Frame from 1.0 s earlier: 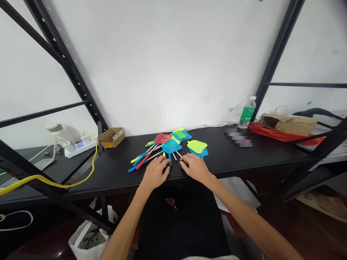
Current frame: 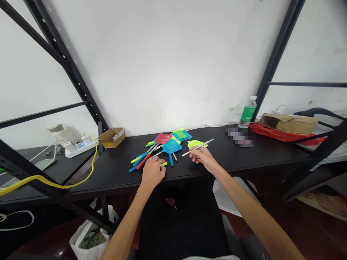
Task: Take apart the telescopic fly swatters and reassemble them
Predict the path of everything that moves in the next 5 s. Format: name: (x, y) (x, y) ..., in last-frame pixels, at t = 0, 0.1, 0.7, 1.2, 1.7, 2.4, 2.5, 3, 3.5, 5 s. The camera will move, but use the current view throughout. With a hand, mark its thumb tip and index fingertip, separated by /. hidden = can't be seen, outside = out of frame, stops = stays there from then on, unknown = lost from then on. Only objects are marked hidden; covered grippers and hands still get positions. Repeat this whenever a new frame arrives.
telescopic metal rod: (198, 147) (197, 150) (189, 153) (188, 155) (185, 155) (184, 156) (184, 156) (183, 157) (183, 157) (176, 152)
left hand: (161, 166)/(166, 163) (162, 166)/(165, 164) (162, 165)/(165, 163) (167, 165)/(172, 162) (170, 166)/(170, 163) (170, 166)/(171, 163) (170, 166)/(171, 164) (169, 166)/(170, 165) (169, 167)/(170, 167) (164, 163)/(165, 161)
right hand: (191, 151)/(190, 151) (192, 149)/(188, 151) (191, 149)/(187, 153) (190, 151)/(184, 154) (189, 152)/(182, 155) (188, 152)/(184, 163) (188, 152)/(184, 163) (187, 153)/(184, 163) (186, 155)/(183, 163) (191, 153)/(189, 143)

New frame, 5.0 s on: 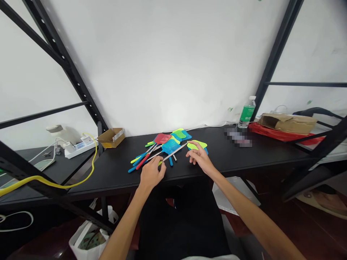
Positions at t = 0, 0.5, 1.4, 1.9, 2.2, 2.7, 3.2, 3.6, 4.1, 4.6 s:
yellow-green swatter head: (197, 144) (197, 144) (197, 148) (206, 147) (209, 141) (204, 150) (197, 154) (198, 152) stops
telescopic metal rod: (175, 152) (173, 155) (174, 157) (175, 156) (175, 157) (175, 157) (176, 158) stops
right hand: (190, 153)/(188, 144) (186, 158)/(181, 150) (199, 153)/(202, 151) (207, 145)/(211, 137) (212, 144)/(212, 134) (206, 143)/(205, 136) (202, 147)/(199, 143) (202, 146)/(199, 142) (201, 147)/(198, 141) (199, 145)/(198, 137)

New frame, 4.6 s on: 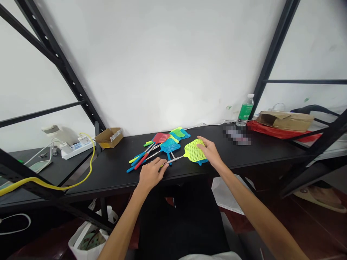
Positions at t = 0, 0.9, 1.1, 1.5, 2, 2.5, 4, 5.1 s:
yellow-green swatter head: (195, 150) (195, 150) (195, 151) (192, 151) (192, 151) (196, 144) (171, 139) (171, 139)
blue swatter head: (201, 162) (201, 162) (201, 162) (201, 162) (201, 162) (201, 162) (196, 150) (201, 154)
telescopic metal rod: (175, 159) (175, 159) (175, 160) (173, 160) (172, 161) (174, 153) (157, 151) (157, 151)
yellow-green handle grip: hidden hidden hidden hidden hidden (160, 160) (145, 163) (145, 163)
right hand: (198, 144)/(196, 136) (194, 147)/(190, 149) (193, 147)/(191, 152) (191, 148)/(190, 156) (191, 148)/(189, 156) (202, 140)/(198, 138) (193, 153)/(194, 145) (177, 169)/(174, 165)

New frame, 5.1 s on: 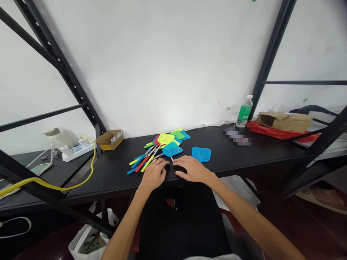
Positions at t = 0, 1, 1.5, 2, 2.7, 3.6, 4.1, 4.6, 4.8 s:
telescopic metal rod: (172, 160) (175, 152) (195, 137) (201, 152) (189, 148) (187, 148) stops
blue handle grip: (166, 165) (165, 167) (164, 166) (165, 165) (165, 160) stops
left hand: (163, 168)/(170, 164) (162, 168)/(170, 163) (160, 167)/(168, 161) (161, 167)/(169, 163) (164, 164)/(168, 156) (160, 160)/(164, 154) (161, 161)/(165, 154) stops
right hand: (177, 171)/(174, 166) (186, 156)/(185, 157) (196, 141)/(194, 139) (196, 142)/(195, 143) (192, 143)/(191, 147) stops

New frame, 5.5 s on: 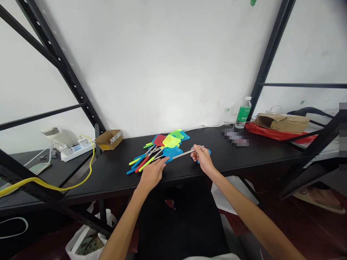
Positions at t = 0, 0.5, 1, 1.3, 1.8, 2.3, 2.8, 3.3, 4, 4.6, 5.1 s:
blue swatter head: (207, 152) (207, 152) (207, 152) (207, 152) (207, 152) (207, 152) (207, 152) (207, 152) (207, 152) (197, 155) (193, 155)
telescopic metal rod: (188, 152) (186, 154) (184, 154) (183, 154) (183, 155) (181, 154) (180, 155) (180, 156) (177, 150) stops
right hand: (194, 145)/(192, 150) (191, 146)/(187, 153) (187, 149)/(186, 161) (185, 151)/(185, 163) (184, 152)/(184, 162) (187, 150)/(186, 148) (186, 152)/(186, 153) (186, 153)/(185, 154) (191, 149)/(190, 145) (194, 165)/(197, 143) (188, 161)/(193, 143)

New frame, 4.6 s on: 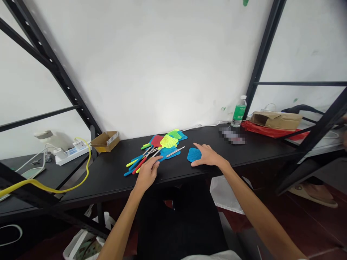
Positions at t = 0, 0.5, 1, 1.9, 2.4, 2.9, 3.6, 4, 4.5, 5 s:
blue swatter head: (194, 155) (190, 155) (194, 149) (197, 147) (196, 148) stops
blue handle grip: (162, 159) (163, 159) (163, 159) (161, 162) (158, 164) (157, 165) (156, 166) (156, 165) stops
right hand: (192, 165)/(194, 143) (186, 161)/(191, 142) (191, 149)/(194, 144) (194, 146)/(198, 142) (193, 147)/(196, 143) (192, 147)/(195, 143) (192, 148)/(195, 144) stops

